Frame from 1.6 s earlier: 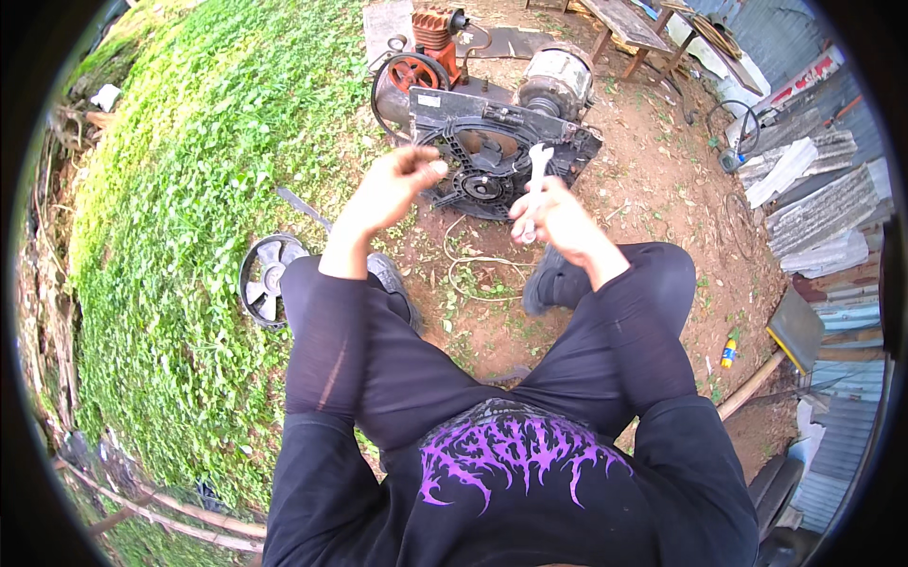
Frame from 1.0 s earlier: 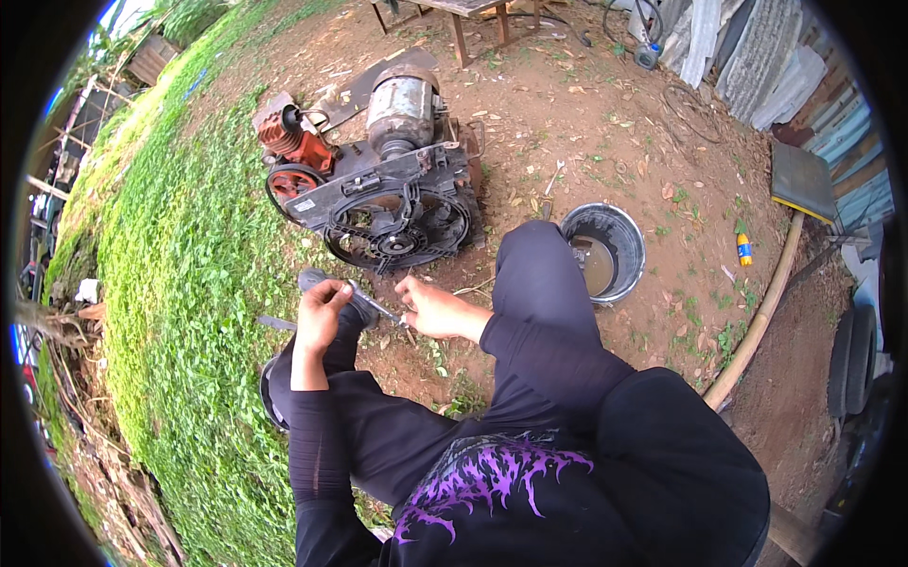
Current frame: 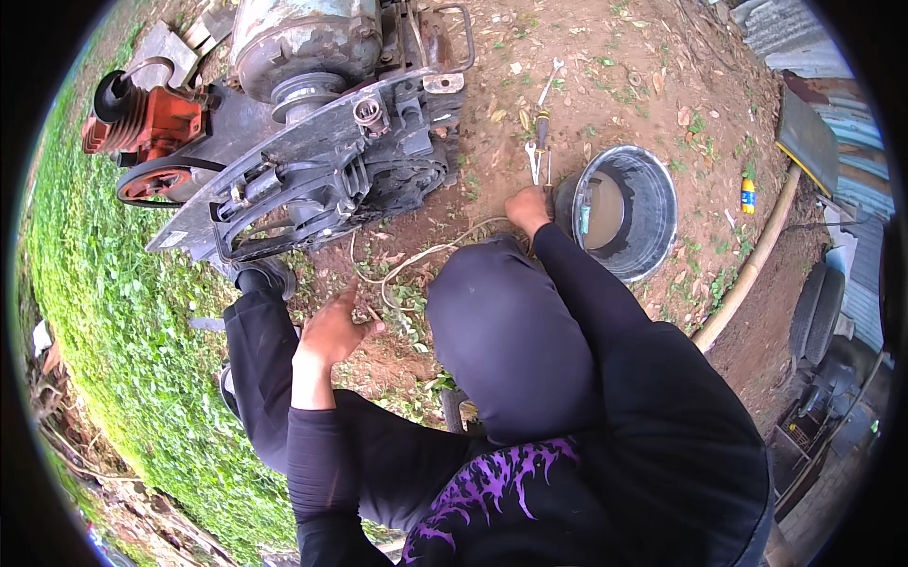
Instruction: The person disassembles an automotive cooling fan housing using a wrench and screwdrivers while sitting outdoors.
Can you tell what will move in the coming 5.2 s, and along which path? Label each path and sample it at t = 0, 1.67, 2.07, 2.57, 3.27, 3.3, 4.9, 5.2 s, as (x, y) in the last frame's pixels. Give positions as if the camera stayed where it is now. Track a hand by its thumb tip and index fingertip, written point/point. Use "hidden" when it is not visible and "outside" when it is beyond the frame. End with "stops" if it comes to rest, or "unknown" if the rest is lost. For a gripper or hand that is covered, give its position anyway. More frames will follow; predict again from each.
long yellow-and-gray screwdriver: (541, 147) (611, 222) (610, 178) (473, 195) (361, 227) (358, 229) (241, 281) (215, 294)
shorter yellow-and-gray screwdriver: (548, 189) (639, 282) (653, 228) (627, 201) hidden hidden (352, 315) (358, 288)
left hand: (368, 322)/(352, 289) (350, 311)/(326, 279) (392, 269)/(372, 226) (395, 216)/(378, 195) (291, 284)/(269, 273) (297, 278)/(275, 266) (255, 313)/(266, 287) (215, 297)/(228, 285)
right hand: (510, 196)/(521, 189) (626, 250)/(624, 257) (638, 234)/(631, 230) (611, 198)/(591, 185) (578, 211)/(578, 205) (582, 216)/(582, 212) (368, 321)/(349, 313) (374, 297)/(355, 280)

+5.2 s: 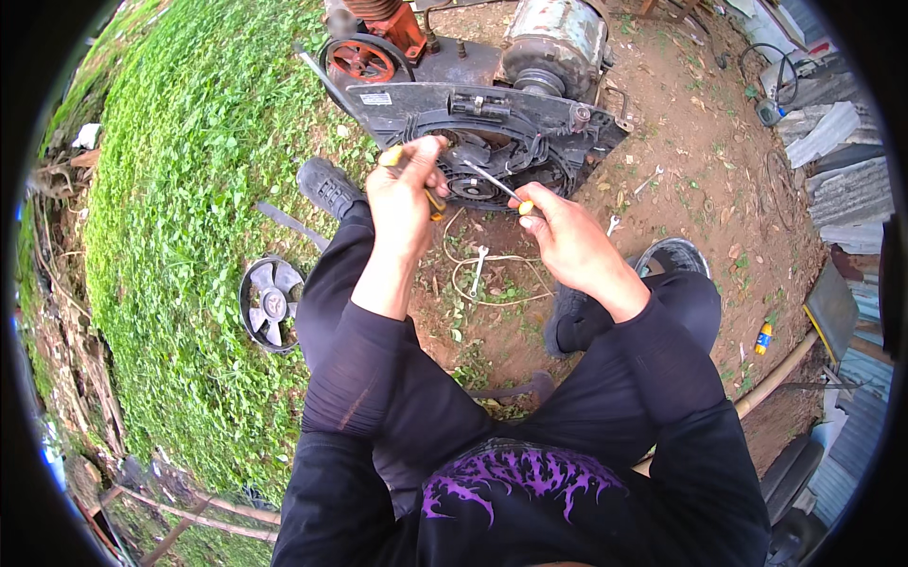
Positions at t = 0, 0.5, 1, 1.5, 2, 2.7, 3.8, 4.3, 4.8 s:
long yellow-and-gray screwdriver: (389, 153) (402, 141) (395, 146) (381, 148) (378, 146) (428, 158) (411, 156) (413, 151) (424, 154)
shorter yellow-and-gray screwdriver: (524, 204) (528, 182) (513, 175) (507, 175) (553, 162) (521, 175) (530, 176) (535, 200) (518, 236)
left hand: (423, 141)/(432, 144) (455, 138)/(456, 136) (451, 141)/(444, 139) (430, 136)/(431, 142) (428, 132)/(428, 135) (486, 165)/(472, 171) (471, 157)/(446, 172) (463, 148)/(441, 166) (423, 155)/(439, 168)
right hand: (524, 220)/(516, 203) (526, 197)/(524, 168) (519, 186)/(506, 157) (519, 185)/(501, 159) (538, 178)/(538, 152) (515, 191)/(511, 163) (528, 181)/(517, 167) (528, 195)/(524, 195) (511, 227)/(507, 228)

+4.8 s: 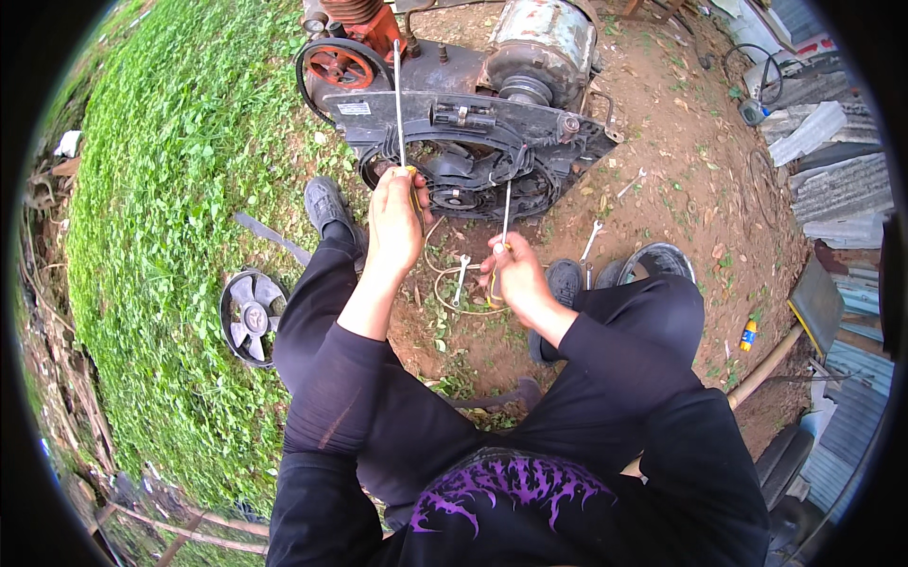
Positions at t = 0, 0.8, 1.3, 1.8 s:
long yellow-and-gray screwdriver: (403, 167) (457, 264) (440, 230) (446, 234)
shorter yellow-and-gray screwdriver: (501, 248) (514, 208) (498, 245) (502, 220)
left hand: (401, 168)/(418, 181) (460, 281)/(444, 283) (465, 237)/(432, 255) (466, 241)/(433, 260)
right hand: (494, 239)/(489, 239) (500, 219)/(497, 216) (497, 250)/(503, 238) (502, 233)/(505, 223)

